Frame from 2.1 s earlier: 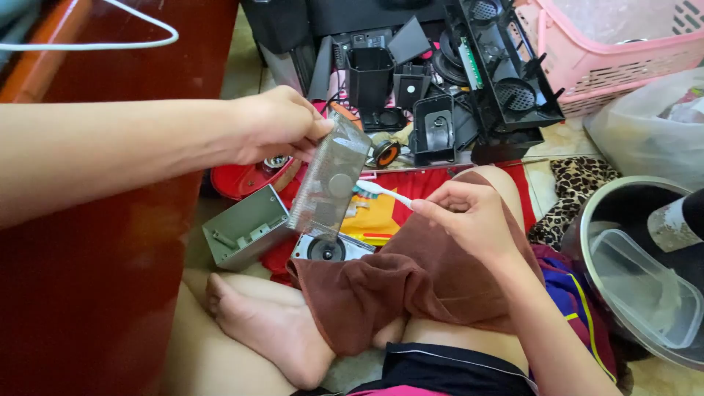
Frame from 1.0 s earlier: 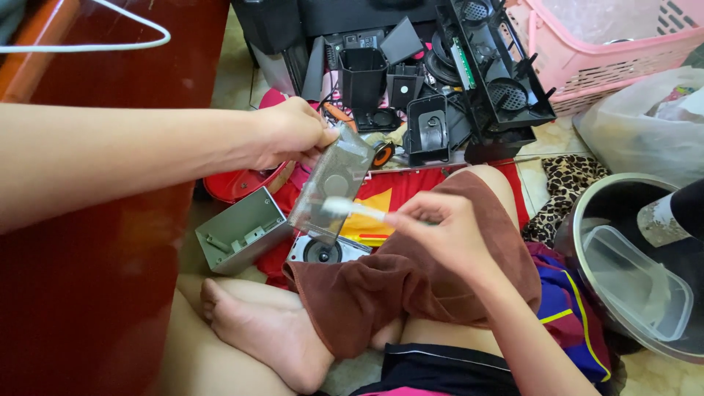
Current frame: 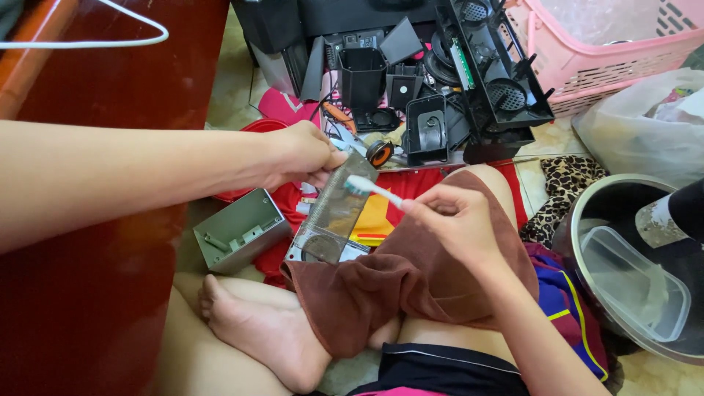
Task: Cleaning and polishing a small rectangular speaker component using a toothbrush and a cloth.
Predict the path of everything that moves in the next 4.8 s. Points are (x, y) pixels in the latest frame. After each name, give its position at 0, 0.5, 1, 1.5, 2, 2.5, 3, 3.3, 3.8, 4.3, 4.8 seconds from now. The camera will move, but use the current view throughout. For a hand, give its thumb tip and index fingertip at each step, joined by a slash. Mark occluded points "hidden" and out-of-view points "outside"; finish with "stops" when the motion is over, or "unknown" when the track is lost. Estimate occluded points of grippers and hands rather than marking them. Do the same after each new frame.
rectangular metal mesh speaker grille: (336, 207) (338, 207) (321, 204) (334, 178) (349, 189) (346, 198) (299, 184) (309, 167) (354, 193) (323, 188) (314, 175)
white and teal toothbrush: (395, 199) (399, 197) (383, 210) (386, 218) (403, 202) (411, 196) (403, 198) (397, 205) (415, 209) (402, 212) (397, 209)
left hand: (344, 156)/(335, 155) (343, 160)/(340, 163) (331, 152)/(323, 153) (346, 133)/(339, 138) (357, 146)/(346, 143) (356, 151)/(350, 157) (306, 127)/(301, 136) (313, 111)/(311, 127) (367, 143)/(360, 149) (330, 136)/(324, 140) (323, 122)/(318, 131)
right hand: (406, 209)/(409, 208) (408, 203)/(412, 207) (393, 216)/(397, 216) (398, 225)/(400, 225) (411, 212)/(413, 209) (419, 205)/(423, 202) (410, 208)/(414, 201) (409, 217)/(409, 212) (422, 218)/(426, 214) (410, 222)/(415, 217) (402, 218)/(407, 214)

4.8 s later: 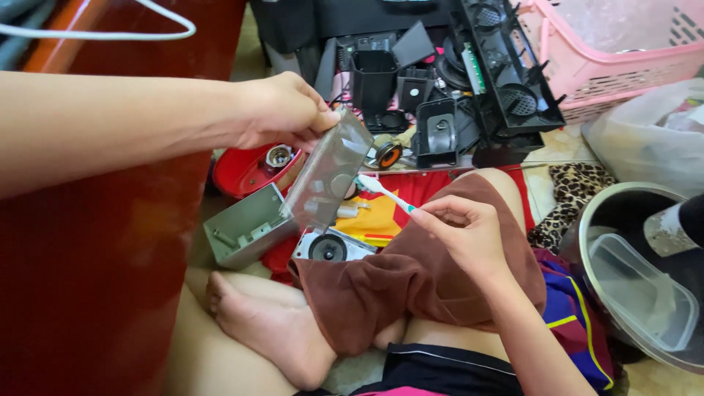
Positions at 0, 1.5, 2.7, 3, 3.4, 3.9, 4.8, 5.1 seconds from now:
rectangular metal mesh speaker grille: (327, 171) (334, 168) (345, 167) (388, 177) (366, 199) (338, 195) (339, 211) (372, 198)
white and teal toothbrush: (407, 207) (433, 186) (429, 189) (434, 191) (410, 219) (412, 217) (390, 225) (417, 217)
left hand: (338, 119)/(332, 127) (358, 144)/(353, 142) (361, 158)/(345, 156) (371, 176)/(374, 173) (345, 184)/(356, 188) (298, 166)/(315, 180) (324, 205)/(318, 199) (359, 184)/(357, 183)
right hand: (412, 216)/(417, 212) (441, 196)/(439, 200) (441, 199)/(438, 200) (444, 201)/(443, 204) (423, 230)/(422, 226) (423, 230)/(421, 225) (404, 234)/(401, 230) (430, 230)/(429, 226)

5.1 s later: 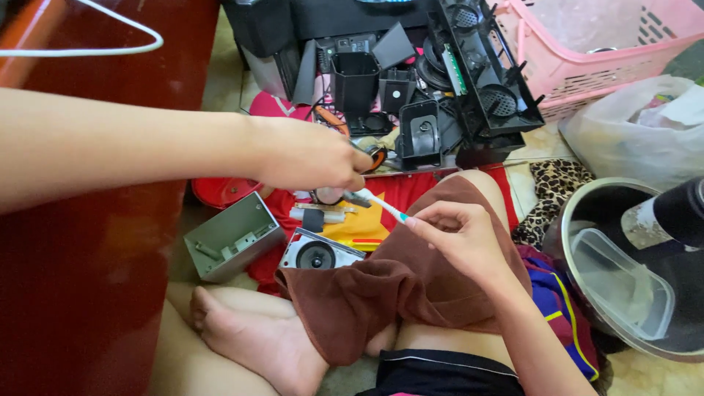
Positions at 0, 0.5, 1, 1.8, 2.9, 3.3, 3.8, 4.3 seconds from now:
rectangular metal mesh speaker grille: (354, 199) (353, 208) (330, 213) (352, 227) (336, 196) (343, 190) (361, 220) (356, 222)
white and teal toothbrush: (400, 216) (394, 221) (383, 224) (388, 228) (389, 212) (396, 206) (391, 219) (388, 224)
left hand: (340, 185)/(338, 184) (339, 198)/(341, 196) (313, 197)/(311, 199) (328, 209)/(340, 214) (294, 172)/(313, 177) (326, 179)/(326, 176) (337, 207)/(351, 211) (333, 208)/(340, 210)
right hand: (413, 228)/(413, 224) (409, 231)/(406, 227) (395, 234)/(391, 227) (404, 238)/(401, 234) (405, 219)/(400, 217) (410, 216)/(407, 213) (405, 228)/(402, 225) (401, 230)/(397, 228)

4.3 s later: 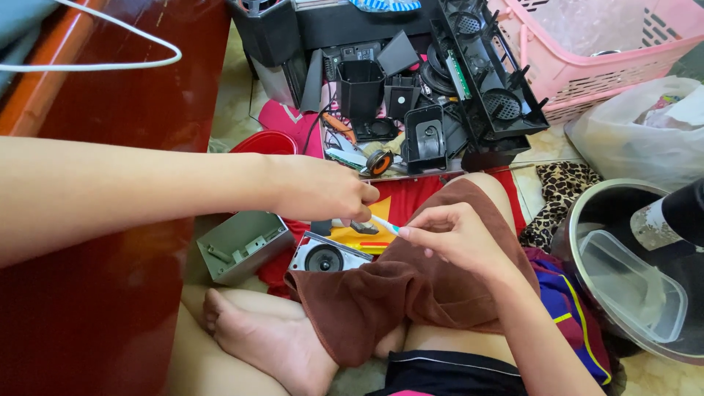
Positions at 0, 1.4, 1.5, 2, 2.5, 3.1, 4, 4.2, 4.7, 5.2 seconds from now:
rectangular metal mesh speaker grille: (362, 228) (347, 228) (344, 227) (325, 220) (337, 224) (349, 215) (335, 233) (337, 234) (334, 232) (330, 222)
white and teal toothbrush: (394, 229) (387, 231) (383, 230) (378, 230) (387, 229) (390, 224) (377, 236) (379, 237) (377, 236) (380, 231)
left hand: (340, 214)/(346, 216) (326, 213)/(331, 215) (325, 216)/(337, 219) (309, 207)/(305, 211) (314, 203)/(322, 213) (339, 210)/(336, 205) (316, 217)/(317, 217) (316, 221)/(315, 219) (314, 221)/(312, 218) (304, 203)/(307, 207)
right hand: (406, 235)/(403, 233) (401, 237)/(398, 237) (399, 239)/(397, 238) (391, 236)/(389, 234) (401, 236)/(399, 234) (404, 230)/(403, 230) (392, 242)/(389, 239) (393, 246)/(391, 244) (391, 242)/(391, 241) (393, 238)/(392, 235)

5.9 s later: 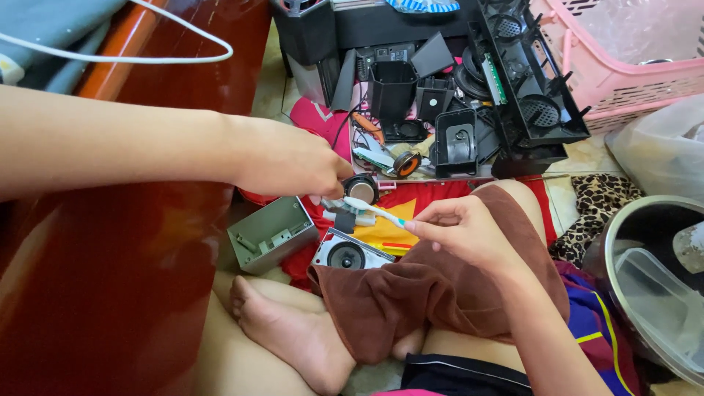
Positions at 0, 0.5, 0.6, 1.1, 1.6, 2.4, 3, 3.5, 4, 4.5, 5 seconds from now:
rectangular metal mesh speaker grille: (339, 207) (365, 232) (364, 234) (366, 237) (368, 239) (366, 235) (362, 233) (363, 240) (381, 249) (370, 254) (362, 256)
white and teal toothbrush: (399, 222) (406, 236) (407, 240) (408, 243) (404, 238) (405, 236) (408, 238) (412, 245) (426, 242) (436, 260) (430, 262)
left hand: (313, 191)/(314, 195) (354, 223)/(356, 223) (343, 221)/(358, 223) (352, 224)/(356, 228) (353, 230)/(359, 232) (355, 232)/(352, 227) (349, 228)/(346, 226) (353, 239)/(348, 232) (365, 246)/(368, 242) (373, 281)/(389, 277) (351, 230)/(351, 227)
right hand: (412, 228)/(410, 226) (420, 245)/(419, 242) (422, 248)/(420, 246) (424, 250)/(424, 253) (416, 246)/(415, 245) (420, 243)/(420, 243) (421, 245)/(421, 244) (422, 254)/(408, 246) (446, 246)/(445, 247) (454, 264)/(442, 259) (455, 267)/(448, 264)

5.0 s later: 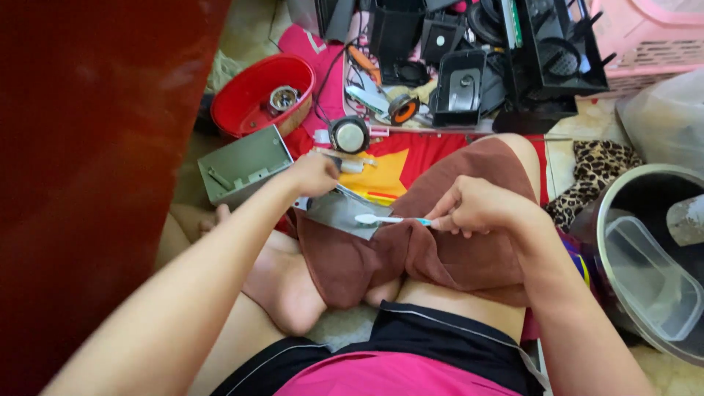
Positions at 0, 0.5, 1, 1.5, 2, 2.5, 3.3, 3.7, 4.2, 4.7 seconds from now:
rectangular metal mesh speaker grille: (347, 212) (348, 214) (356, 197) (354, 194) (359, 195) (359, 193) (360, 189) stops
white and teal toothbrush: (416, 221) (398, 208) (373, 170) (378, 160) (377, 159) (371, 151) (375, 145) (373, 144) (379, 158) (377, 154)
left hand: (338, 184)/(338, 181) (307, 210)/(312, 195) (314, 192)/(314, 187) (308, 177)/(312, 175) (313, 171)/(315, 168) (310, 168)/(314, 164) (308, 167)/(318, 159) stops
right hand: (441, 228)/(434, 225) (421, 203)/(415, 203) (393, 168)/(392, 157) (402, 152)/(402, 139) (400, 130)/(403, 141) (399, 129)/(400, 138) (403, 121)/(403, 131) stops

